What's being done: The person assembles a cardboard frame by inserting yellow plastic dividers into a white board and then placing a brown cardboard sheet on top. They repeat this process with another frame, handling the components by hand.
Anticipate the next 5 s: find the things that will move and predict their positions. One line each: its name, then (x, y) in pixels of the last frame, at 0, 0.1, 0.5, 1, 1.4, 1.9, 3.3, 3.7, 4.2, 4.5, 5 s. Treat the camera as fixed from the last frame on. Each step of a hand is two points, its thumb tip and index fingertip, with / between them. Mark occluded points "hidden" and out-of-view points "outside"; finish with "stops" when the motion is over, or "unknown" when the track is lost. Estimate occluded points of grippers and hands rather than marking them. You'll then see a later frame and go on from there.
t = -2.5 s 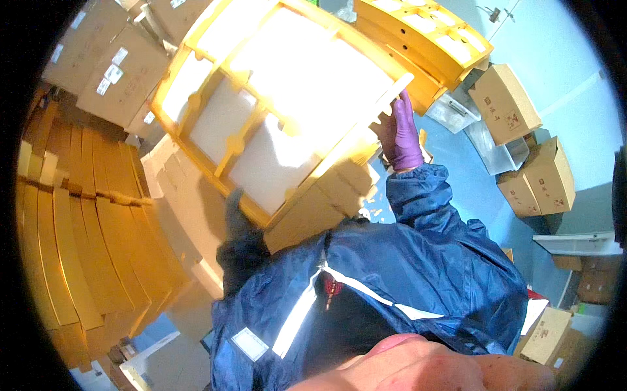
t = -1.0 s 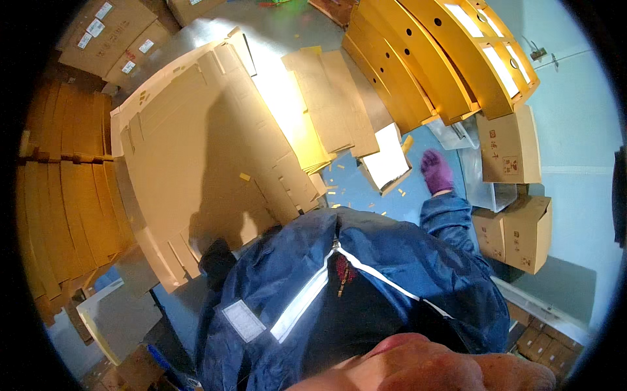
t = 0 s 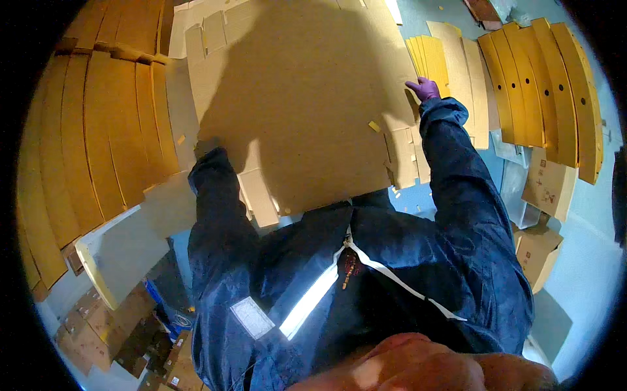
brown and yellow foldable cardboard tray blank: (299, 103) (302, 100) (315, 104) (281, 152) (181, 215) (189, 238) (228, 168) (223, 173) (216, 190) (208, 190) (216, 195)
left hand: (221, 142)/(212, 139) (223, 138)/(214, 136) (198, 134)/(197, 136) (191, 163)/(189, 153) (185, 172)/(180, 163) (180, 195)/(183, 181) (177, 167)/(173, 157) (181, 142)/(185, 135) (185, 145)/(190, 138) (174, 152)/(193, 142) (193, 148)/(203, 142)
right hand: (405, 84)/(417, 81) (413, 82)/(425, 83) (428, 68)/(424, 63) (423, 81)/(421, 67) (341, 97)/(339, 91) (341, 111)/(341, 111) (331, 69)/(341, 55) (331, 68)/(332, 66) (330, 76)/(328, 77) (344, 78)/(340, 85) (343, 85)/(342, 91)

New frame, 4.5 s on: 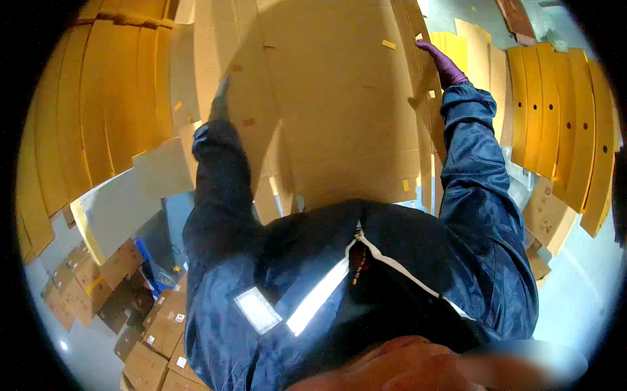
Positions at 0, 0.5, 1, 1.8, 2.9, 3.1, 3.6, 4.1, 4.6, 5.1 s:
brown and yellow foldable cardboard tray blank: (330, 96) (337, 98) (328, 94) (341, 89) (375, 53) (383, 84) (312, 84) (328, 105) (333, 99) (321, 90)
left hand: (233, 68)/(252, 63) (256, 67)/(262, 64) (271, 78)/(244, 76) (279, 80)/(254, 74) (158, 149)/(167, 127) (122, 176)/(119, 147) (230, 75)/(215, 73) (266, 191)/(268, 177) (283, 185)/(289, 177) (306, 143)/(303, 137)
right hand: (423, 40)/(413, 43) (421, 45)/(411, 49) (376, 56)/(404, 43) (415, 63)/(434, 67) (538, 172)/(532, 140) (555, 139)/(547, 107) (387, 36)/(399, 40) (425, 179)/(406, 173) (403, 170)/(403, 162) (356, 131)/(371, 128)

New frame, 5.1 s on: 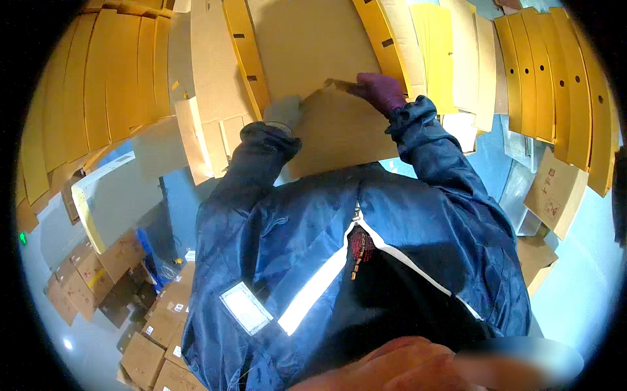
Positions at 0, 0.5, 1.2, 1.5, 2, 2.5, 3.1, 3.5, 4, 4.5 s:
brown and yellow foldable cardboard tray blank: (313, 54) (315, 50) (326, 50) (320, 44) (322, 47) (323, 55) (320, 50) (322, 52) (313, 53) (305, 52)
left hand: (301, 106)/(298, 102) (317, 105)/(316, 95) (346, 109)/(339, 101) (338, 93)/(332, 92) (350, 103)/(348, 95) (347, 104)/(341, 99) (348, 100)/(341, 97) (348, 100)/(341, 94) (347, 95)/(341, 90) (341, 98)/(340, 92)
right hand: (349, 89)/(365, 87) (350, 96)/(352, 92) (357, 94)/(354, 86) (361, 83)/(358, 72) (353, 92)/(350, 76) (357, 150)/(344, 137) (352, 139)/(347, 133) (359, 152)/(355, 139) (330, 149)/(327, 140) (375, 136)/(372, 131)

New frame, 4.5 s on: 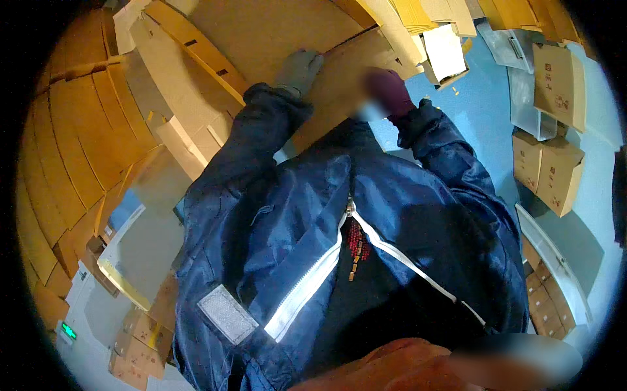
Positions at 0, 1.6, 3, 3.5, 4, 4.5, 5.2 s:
brown and yellow foldable cardboard tray blank: (265, 29) (270, 54) (264, 23) (288, 52) (296, 45) (298, 40) (287, 31)
left hand: (319, 61)/(317, 57) (304, 126)/(299, 106) (281, 86)/(281, 77) (334, 126)/(325, 123) (221, 62)/(204, 55) (257, 137)/(268, 123) (287, 88)/(283, 86)
right hand: (369, 89)/(364, 85) (363, 72)/(352, 67) (404, 3)/outside (346, 85)/(346, 85) (357, 87)/(351, 85) (359, 73)/(368, 66) (340, 70)/(349, 66)

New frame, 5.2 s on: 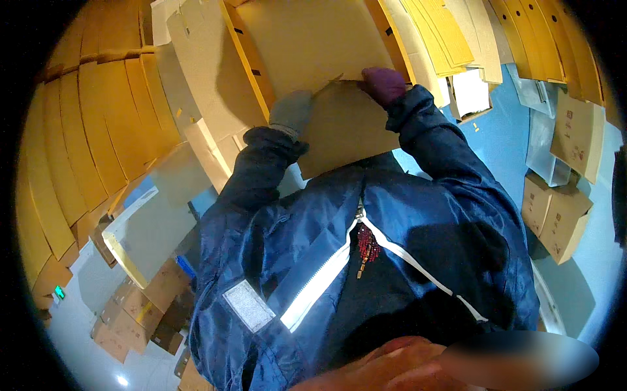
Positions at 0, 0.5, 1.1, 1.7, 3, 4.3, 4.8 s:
brown and yellow foldable cardboard tray blank: (313, 47) (315, 52) (315, 45) (316, 43) (316, 47) (316, 77) (314, 79)
left hand: (312, 101)/(309, 98) (351, 104)/(352, 98) (349, 98)/(340, 91) (350, 95)/(342, 88) (354, 99)/(345, 91) (336, 153)/(339, 141) (314, 151)/(312, 145)
right hand: (362, 86)/(370, 83) (364, 100)/(362, 89) (354, 142)/(346, 134) (358, 154)/(350, 134) (321, 153)/(319, 145) (395, 121)/(384, 96) (383, 117)/(382, 117)

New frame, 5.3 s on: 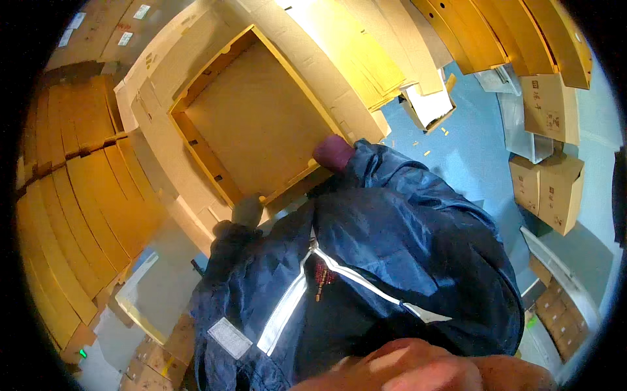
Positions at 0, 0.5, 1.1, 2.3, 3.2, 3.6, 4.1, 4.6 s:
brown and yellow foldable cardboard tray blank: (257, 119) (243, 127) (235, 134) (238, 126) stops
white board: hidden hidden (398, 244) (404, 234) (415, 235) (465, 210) (435, 220) (398, 224)
left hand: (259, 203)/(259, 199) (261, 198)/(254, 191) (277, 176)/(265, 159) (350, 220)/(355, 202) (342, 216)/(341, 202) (405, 179)/(399, 165) (369, 217)/(366, 180) (301, 210)/(300, 178)
right hand: (322, 159)/(323, 157) (324, 150)/(314, 132) (384, 250)/(384, 251) (422, 243)/(421, 243) (428, 236)/(428, 236) (463, 280)/(466, 272) (430, 267)/(447, 263) (400, 280)/(406, 250)

